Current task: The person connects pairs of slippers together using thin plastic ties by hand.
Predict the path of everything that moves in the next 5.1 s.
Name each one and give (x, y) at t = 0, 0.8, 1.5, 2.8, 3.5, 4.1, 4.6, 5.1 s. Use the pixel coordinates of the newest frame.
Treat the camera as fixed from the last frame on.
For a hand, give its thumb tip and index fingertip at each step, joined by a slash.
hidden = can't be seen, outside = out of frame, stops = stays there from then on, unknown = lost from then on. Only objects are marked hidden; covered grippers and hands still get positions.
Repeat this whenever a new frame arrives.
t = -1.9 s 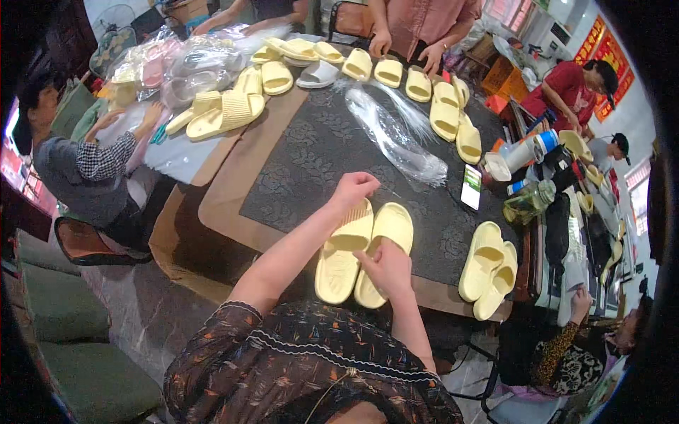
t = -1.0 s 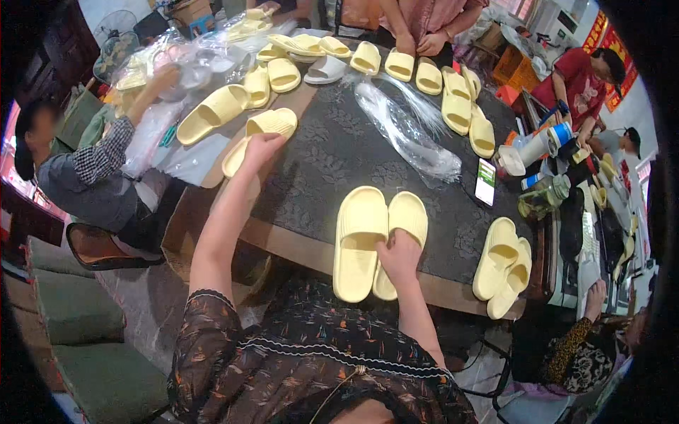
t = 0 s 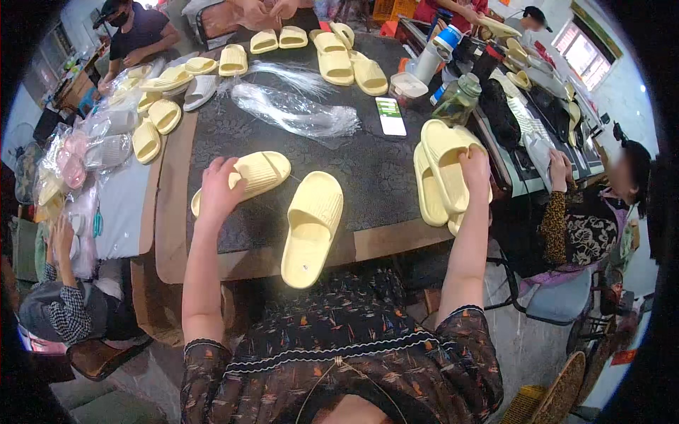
yellow slipper: (242, 181) (282, 215) (281, 235) stops
left hand: (241, 180)/(233, 159) (271, 210)/(257, 194) (296, 169)/(292, 162) (289, 167)/(289, 166) stops
right hand: (461, 154)/(470, 154) (308, 174)/(313, 175) (297, 158)/(299, 158) (302, 167)/(304, 167) stops

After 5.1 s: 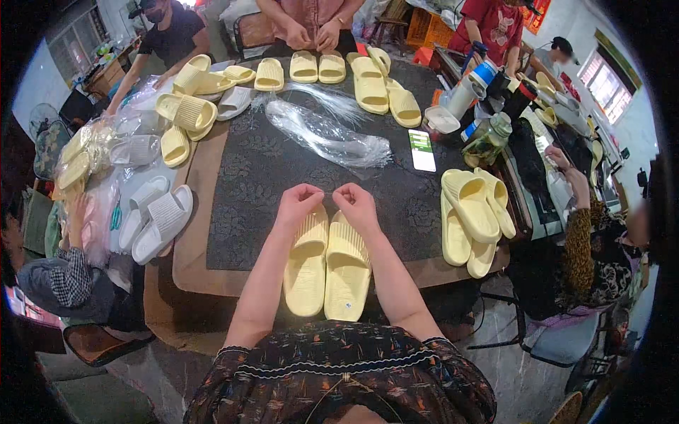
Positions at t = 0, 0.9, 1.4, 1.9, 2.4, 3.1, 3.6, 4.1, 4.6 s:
right hand: (334, 196)/(337, 195) (334, 196)/(337, 196) (331, 198)/(333, 198) (336, 191)/(342, 187) outside/(513, 413) outside/(553, 397) (545, 403)/(583, 359) unknown

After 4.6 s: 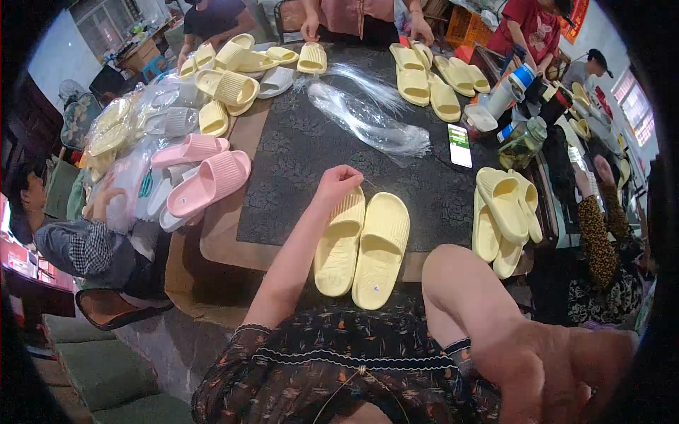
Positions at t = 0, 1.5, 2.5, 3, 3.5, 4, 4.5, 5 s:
yellow slipper with size sticker: (381, 249) (381, 249) (381, 249) (381, 249) (381, 249) (394, 240) stops
yellow slipper: (339, 242) (339, 242) (339, 242) (339, 242) (339, 242) (352, 250) stops
pink slipper with size sticker: (209, 183) (209, 183) (209, 183) (209, 183) (209, 183) (209, 183) (209, 183) (237, 165)
left hand: (361, 178)/(360, 178) (362, 173)/(362, 174) (363, 175)/(363, 175) (361, 174)/(360, 175) (360, 166)/(360, 168) (359, 180)/(361, 177) (205, 161)/(183, 138) (225, 146)/(233, 138)
right hand: (582, 397)/(602, 373) (374, 178)/(374, 179) (377, 175)/(378, 179) (377, 175)/(378, 179) (389, 193)/(393, 188) (366, 238)/(383, 239) stops

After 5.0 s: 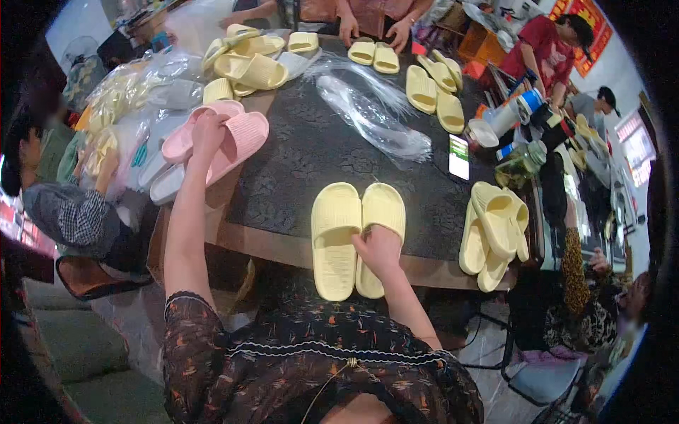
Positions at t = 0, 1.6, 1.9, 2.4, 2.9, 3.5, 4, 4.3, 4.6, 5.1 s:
yellow slipper with size sticker: (381, 238) (531, 233) (531, 233) (531, 233) (531, 233) hidden hidden hidden hidden hidden
yellow slipper: (335, 240) (578, 235) stops
pink slipper with size sticker: (231, 146) (341, 226) (377, 235) (372, 248) stops
pink slipper: (197, 129) (309, 204) (320, 224) (330, 234) (330, 233) (332, 238) stops
left hand: (220, 127)/(228, 120) (306, 193)/(316, 169) (307, 206)/(325, 190) (327, 228)/(331, 202) (330, 214)/(331, 191) (356, 181)/(358, 180) (352, 185)/(353, 183) (362, 173)/(365, 169) (365, 178)/(367, 175) (364, 173)/(364, 170)
right hand: (356, 234)/(368, 238) (365, 240)/(382, 210) (391, 225)/(384, 204) (370, 200)/(373, 194) (363, 180)/(364, 182) (374, 175)/(372, 174) (381, 176)/(381, 178) (371, 178)/(369, 181) (380, 175)/(374, 181) (374, 178)/(373, 181)

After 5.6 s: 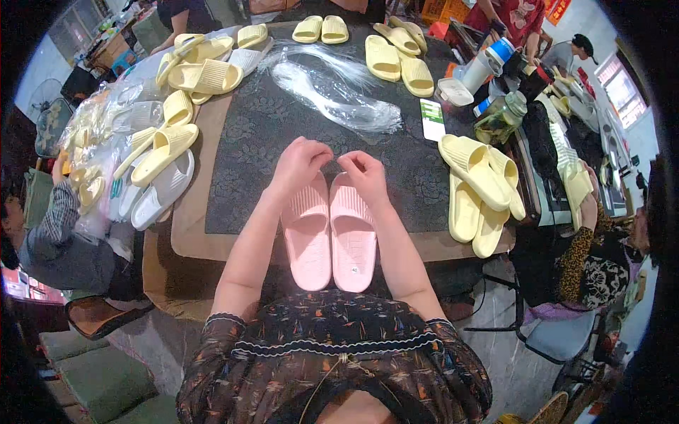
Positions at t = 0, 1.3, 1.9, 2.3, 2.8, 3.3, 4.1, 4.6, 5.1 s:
right hand: (343, 160)/(342, 161) (347, 158)/(346, 159) (348, 157)/(349, 160) (349, 158)/(349, 160) (344, 160)/(344, 162) (341, 162)/(341, 164) (516, 388)/(498, 360) outside outside

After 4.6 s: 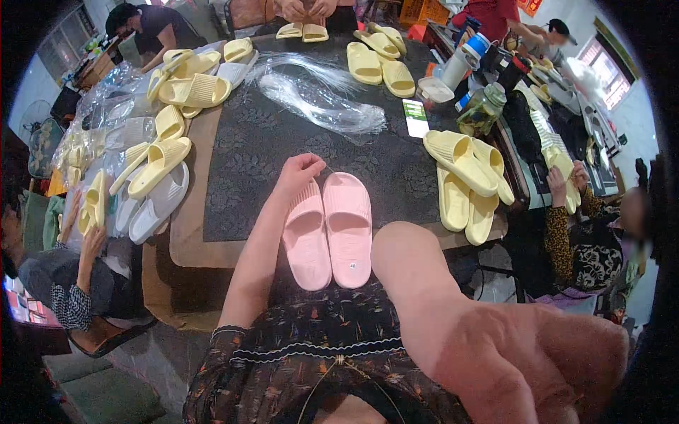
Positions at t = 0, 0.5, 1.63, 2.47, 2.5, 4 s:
pink slipper with size sticker: (348, 230) (348, 230) (348, 230) (348, 230) (348, 230) (511, 188)
pink slipper: (306, 233) (306, 233) (306, 233) (306, 233) (306, 233) (488, 163)
left hand: (323, 164)/(322, 165) (323, 165)/(322, 166) (318, 160)/(319, 162) (309, 151)/(311, 154) (308, 151)/(310, 154) (298, 162)/(302, 161)
right hand: outside outside/(509, 406) (328, 162)/(328, 165) (331, 158)/(334, 158) (331, 159)/(335, 158) (504, 159)/(509, 167)

